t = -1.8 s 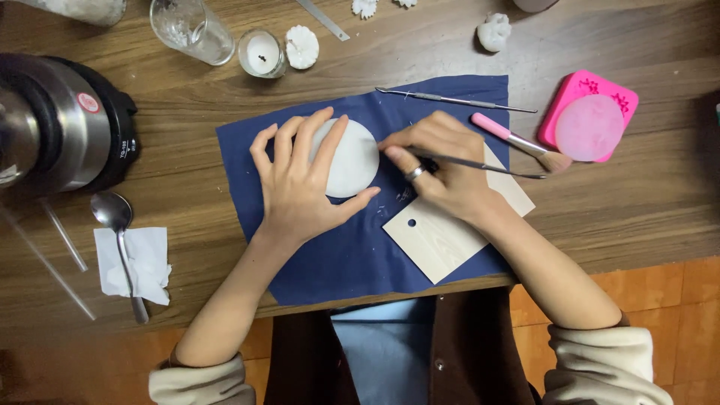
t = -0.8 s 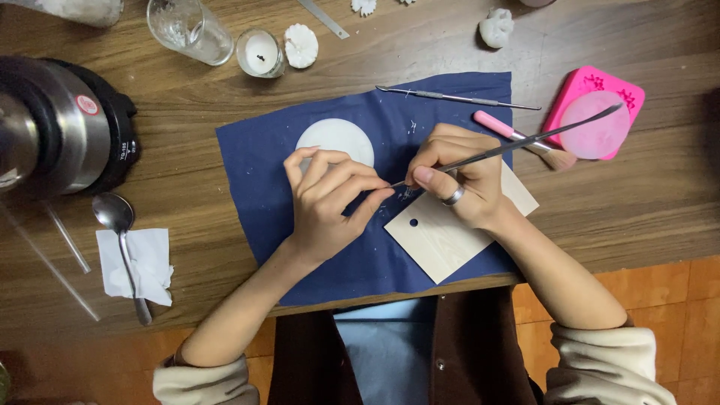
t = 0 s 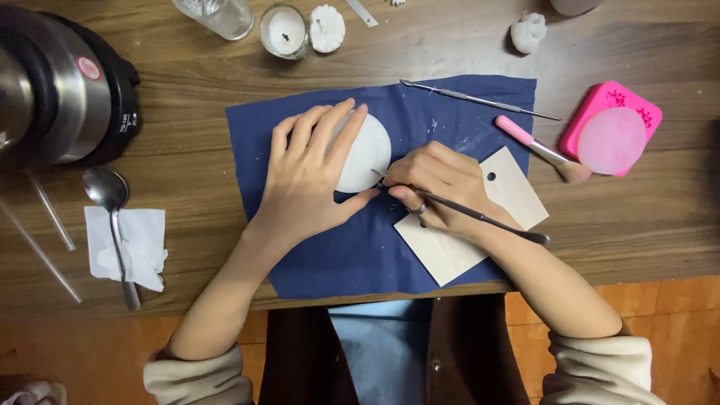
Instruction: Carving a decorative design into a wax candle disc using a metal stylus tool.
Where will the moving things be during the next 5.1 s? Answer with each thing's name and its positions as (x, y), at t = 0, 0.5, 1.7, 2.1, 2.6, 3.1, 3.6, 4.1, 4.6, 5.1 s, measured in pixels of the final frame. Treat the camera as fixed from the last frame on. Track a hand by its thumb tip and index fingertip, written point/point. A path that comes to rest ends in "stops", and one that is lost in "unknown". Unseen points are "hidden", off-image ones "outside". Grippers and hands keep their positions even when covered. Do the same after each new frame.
white wax disc: (352, 153) (354, 152) (362, 155) (365, 158) (365, 161) (366, 160) (367, 163) (369, 171) stops
metal carving stylus with spoon end: (461, 208) (450, 229) (469, 195) (474, 175) (467, 177) (455, 194) (455, 187) (452, 181) (501, 122) (459, 182)
left hand: (381, 185)/(362, 113) (377, 178)/(360, 111) (377, 187)/(379, 121) (385, 202)/(368, 115) (379, 201)/(377, 122) (376, 199)/(371, 141) (378, 203)/(358, 161) (374, 209)/(359, 173) (373, 213)/(367, 171) (368, 211)/(367, 166)
right hand: (397, 188)/(390, 185) (396, 192)/(393, 196) (403, 183)/(399, 190) (408, 184)/(401, 189) (401, 189)/(397, 189) (395, 179)/(397, 200) (402, 175)/(405, 195) (404, 176)/(410, 194) (471, 140)/(450, 149) (387, 195)/(386, 199)

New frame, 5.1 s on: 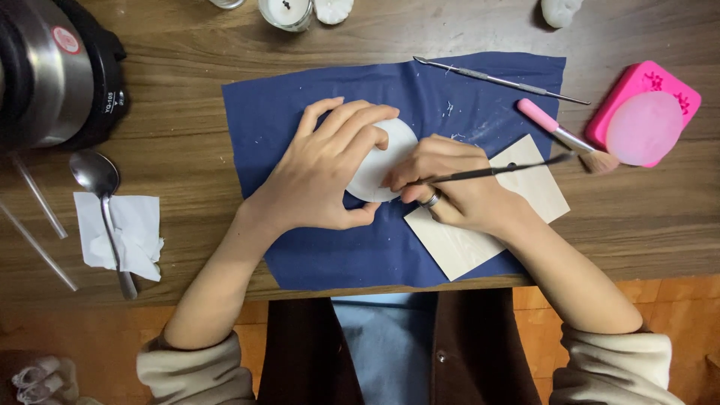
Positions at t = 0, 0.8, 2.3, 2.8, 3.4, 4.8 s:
white wax disc: (378, 160) (382, 164) (385, 166) (385, 165) (393, 144) (342, 127)
metal carving stylus with spoon end: (479, 172) (460, 195) (472, 189) (534, 117) (424, 181) (450, 177)
left hand: (377, 200)/(378, 152) (384, 203)/(376, 159) (385, 206)/(371, 168) (393, 211)/(397, 147) (414, 195)/(398, 103) (312, 106)/(336, 144)
right hand: (400, 184)/(398, 189) (397, 199)/(398, 205) (421, 176)/(424, 199) (511, 116)/(481, 111) (384, 185)/(417, 87) (409, 200)/(422, 88)

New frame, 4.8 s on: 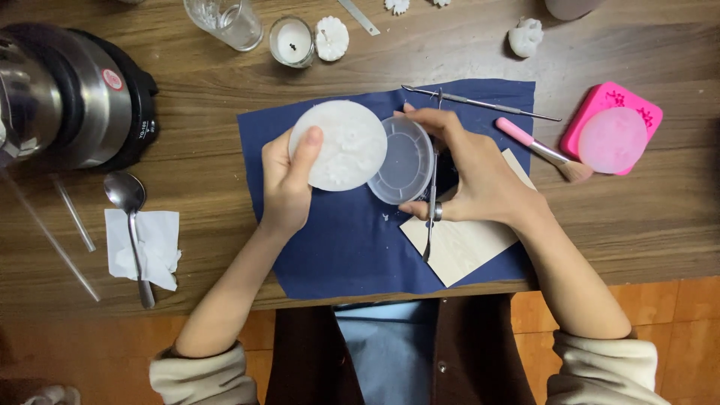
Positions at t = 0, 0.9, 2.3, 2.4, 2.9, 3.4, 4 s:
white wax disc: (338, 145) (403, 170) (387, 161) (387, 162) (383, 168) (378, 168) (371, 167)
metal carving stylus with spoon end: (433, 186) (514, 179) (522, 155) (522, 154) (518, 113) (501, 162) (467, 225)
clear round plastic mold: (401, 161) (368, 165) (383, 168) (383, 169) hidden hidden hidden
left hand: (311, 128)/(333, 159) (415, 221)/(413, 199) (407, 203)/(380, 125) (405, 207)/(378, 125) (400, 211)/(371, 132) (395, 211)/(371, 118) (385, 202)/(374, 124)
right hand: (398, 207)/(405, 110) (434, 158)/(426, 134) (478, 107)/(476, 104) (464, 117)/(471, 114) (444, 141)/(449, 127) (442, 184)/(442, 177) (414, 212)/(420, 204)

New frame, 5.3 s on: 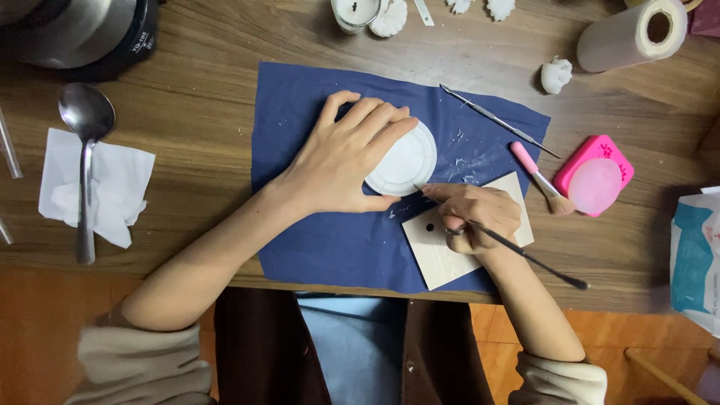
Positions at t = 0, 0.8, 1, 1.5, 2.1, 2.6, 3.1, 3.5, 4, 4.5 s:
metal carving stylus with spoon end: (499, 239) (505, 237) (511, 244) (504, 242) (493, 242) (515, 246) (494, 242) (518, 230) (492, 244) (496, 241)

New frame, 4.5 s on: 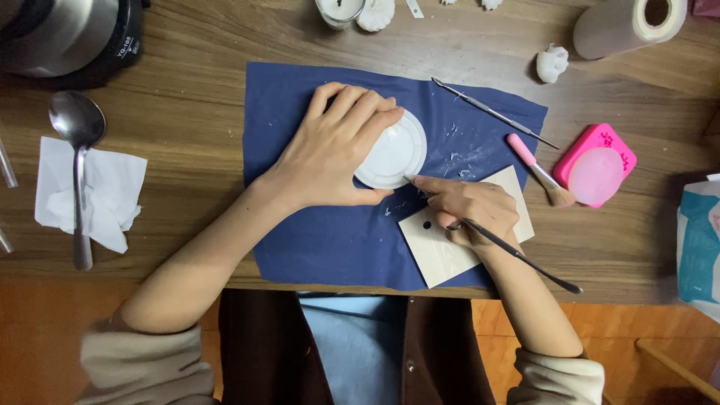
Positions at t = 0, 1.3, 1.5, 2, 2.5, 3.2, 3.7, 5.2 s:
metal carving stylus with spoon end: (491, 236) (495, 238) (493, 236) (504, 235) (495, 231) (489, 230) (539, 205) (497, 205)
right hand: (444, 213)/(433, 204) (440, 223)/(431, 206) (441, 220)/(431, 212) (453, 224)/(436, 208) (442, 219)/(430, 208) (436, 217)/(424, 200) (496, 204)/(480, 195) (445, 163)/(436, 170)

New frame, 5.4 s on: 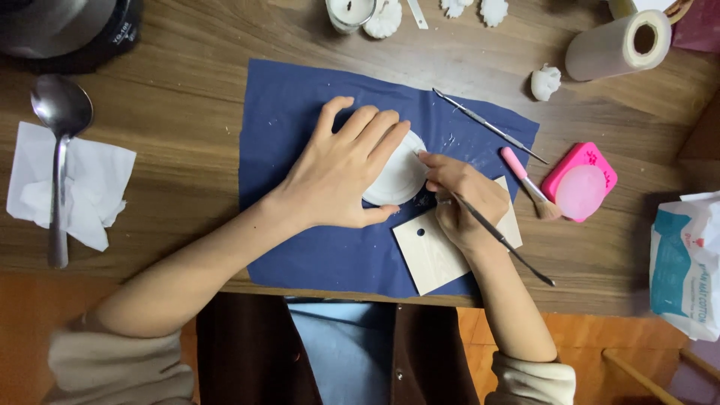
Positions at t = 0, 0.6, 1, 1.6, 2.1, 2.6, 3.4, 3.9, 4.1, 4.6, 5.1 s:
metal carving stylus with spoon end: (484, 220) (477, 220) (485, 225) (492, 230) (492, 215) (493, 217) (500, 222) (499, 225) (498, 227) (505, 217) (489, 220)
right hand: (439, 175)/(432, 179) (435, 177)/(424, 173) (437, 181)/(423, 174) (436, 190)/(426, 192) (436, 183)/(426, 167) (437, 179)/(426, 177) (438, 194)/(428, 190) (435, 194)/(426, 193) (435, 199)/(426, 196) (445, 188)/(430, 175) (435, 180)/(423, 180)

